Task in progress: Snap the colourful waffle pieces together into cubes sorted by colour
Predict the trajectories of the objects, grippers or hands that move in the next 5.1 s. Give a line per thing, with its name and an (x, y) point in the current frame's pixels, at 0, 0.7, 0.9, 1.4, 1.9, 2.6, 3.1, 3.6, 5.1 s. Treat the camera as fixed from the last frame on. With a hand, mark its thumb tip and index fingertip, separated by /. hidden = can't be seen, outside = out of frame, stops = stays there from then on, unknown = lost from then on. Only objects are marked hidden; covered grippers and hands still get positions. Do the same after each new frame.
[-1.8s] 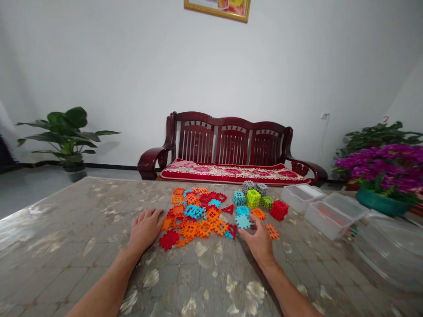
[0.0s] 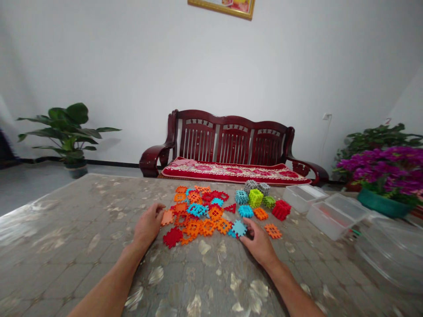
light blue solid waffle piece: (239, 228) (239, 227) (241, 226) (248, 205) (244, 205) hidden hidden hidden hidden
orange solid waffle piece: (167, 217) (163, 207) (167, 208) (170, 214) stops
blue lattice waffle pieces: (197, 210) (197, 210) (197, 210) (197, 210) (197, 210) (197, 210) (196, 210) (204, 209) (232, 218)
right hand: (243, 236)/(242, 219) (242, 235)/(243, 219) (243, 233)/(245, 219) (246, 203)/(251, 193) (243, 196)/(247, 188) (235, 202)/(233, 197) (205, 216)/(198, 204) (212, 212)/(205, 206) (236, 216)/(233, 210)

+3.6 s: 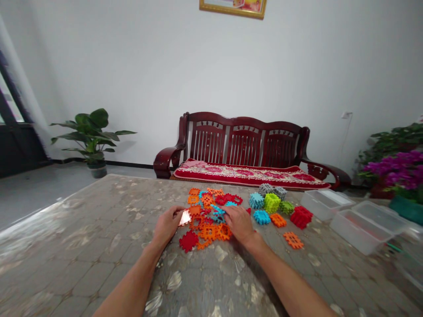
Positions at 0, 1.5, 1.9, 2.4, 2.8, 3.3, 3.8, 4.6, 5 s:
blue lattice waffle pieces: (219, 213) (248, 224) (249, 223) (249, 224) (250, 225) (262, 213) stops
right hand: (227, 216)/(219, 210) (252, 221)/(249, 214) (248, 228)/(252, 215) (250, 230)/(254, 217) (252, 230)/(255, 213) (263, 218)/(268, 205) (262, 218)/(266, 205) (243, 229)/(241, 228) (243, 228)/(243, 229)

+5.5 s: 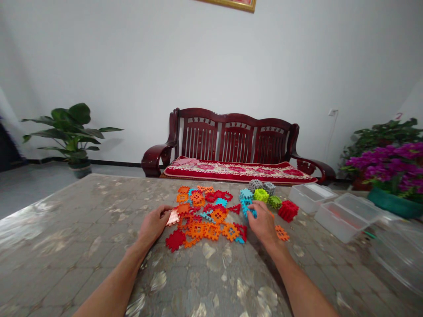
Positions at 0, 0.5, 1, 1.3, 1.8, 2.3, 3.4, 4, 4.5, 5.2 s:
right hand: (250, 211)/(246, 209) (255, 212)/(253, 209) (254, 213)/(252, 210) (251, 213)/(249, 209) (222, 216)/(215, 207) (215, 216)/(211, 210) (223, 204)/(224, 203) (220, 208)/(220, 203) (223, 198)/(219, 196) (221, 200)/(220, 196)

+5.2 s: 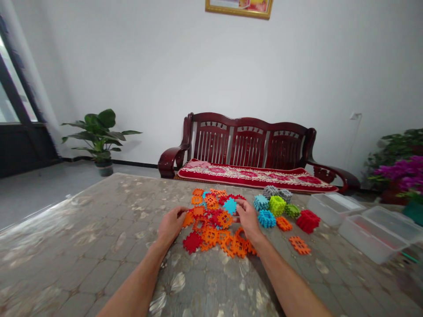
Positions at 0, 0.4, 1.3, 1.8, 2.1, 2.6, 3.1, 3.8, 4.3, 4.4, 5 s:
blue solid waffle piece: (230, 206) (221, 207) (221, 213) (221, 212) (221, 212) (222, 211) (266, 211) (265, 215) stops
left hand: (184, 213)/(188, 212) (193, 212)/(196, 210) (189, 209)/(193, 207) stops
right hand: (236, 205)/(235, 201) (226, 206)/(227, 204) (230, 215)/(224, 205) (221, 216)/(224, 207) (220, 215)/(225, 204) (221, 212)/(225, 206) (265, 212)/(272, 202) (263, 222)/(275, 204) (265, 222)/(274, 205) (263, 221)/(274, 205) (267, 223)/(274, 206)

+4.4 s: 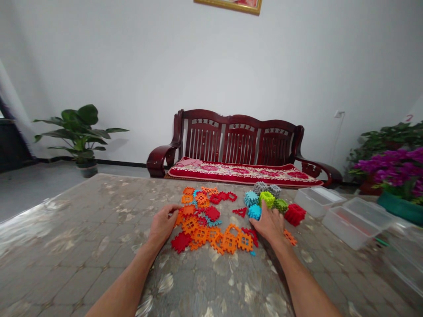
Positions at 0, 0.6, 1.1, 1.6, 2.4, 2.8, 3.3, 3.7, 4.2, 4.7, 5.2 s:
blue solid waffle piece: (254, 210) (254, 210) (254, 210) (249, 213) (248, 214) (244, 215) (238, 223) (234, 222) (253, 208) stops
right hand: (253, 217)/(263, 200) (257, 219)/(264, 202) (254, 217)/(265, 201) (254, 224)/(253, 216) (253, 218)/(253, 211) (249, 216)/(246, 213) (235, 228)/(240, 215) (238, 227)/(237, 215) (258, 212)/(259, 199) (247, 211)/(257, 198) (252, 211)/(257, 199)

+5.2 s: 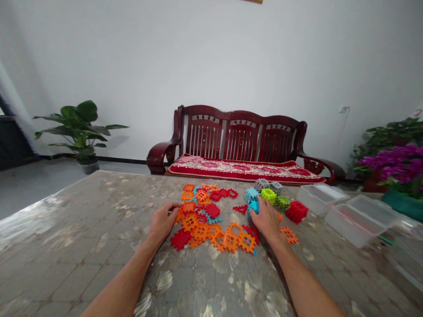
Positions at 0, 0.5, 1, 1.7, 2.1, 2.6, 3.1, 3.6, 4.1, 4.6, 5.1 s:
red triangular waffle piece: (241, 209) (241, 209) (241, 209) (241, 209) (241, 209) (241, 209) (241, 209) (231, 213) stops
left hand: (178, 208)/(182, 207) (178, 208)/(182, 207) (177, 208)/(181, 206) (175, 210)/(180, 208) (176, 211)/(180, 209) (177, 211)/(181, 210) (177, 211)/(182, 210) (175, 208)/(179, 205) (205, 195)/(204, 189) (223, 209)/(222, 202) (200, 207)/(198, 202)
right hand: (253, 208)/(258, 196) (254, 209)/(258, 196) (242, 221)/(236, 213) (235, 223)/(231, 217) (235, 224)/(231, 214) (232, 224)/(231, 213) (229, 221)/(229, 211) (229, 218)/(224, 217) (232, 216)/(226, 219) (231, 216)/(225, 221) (230, 218)/(225, 220)

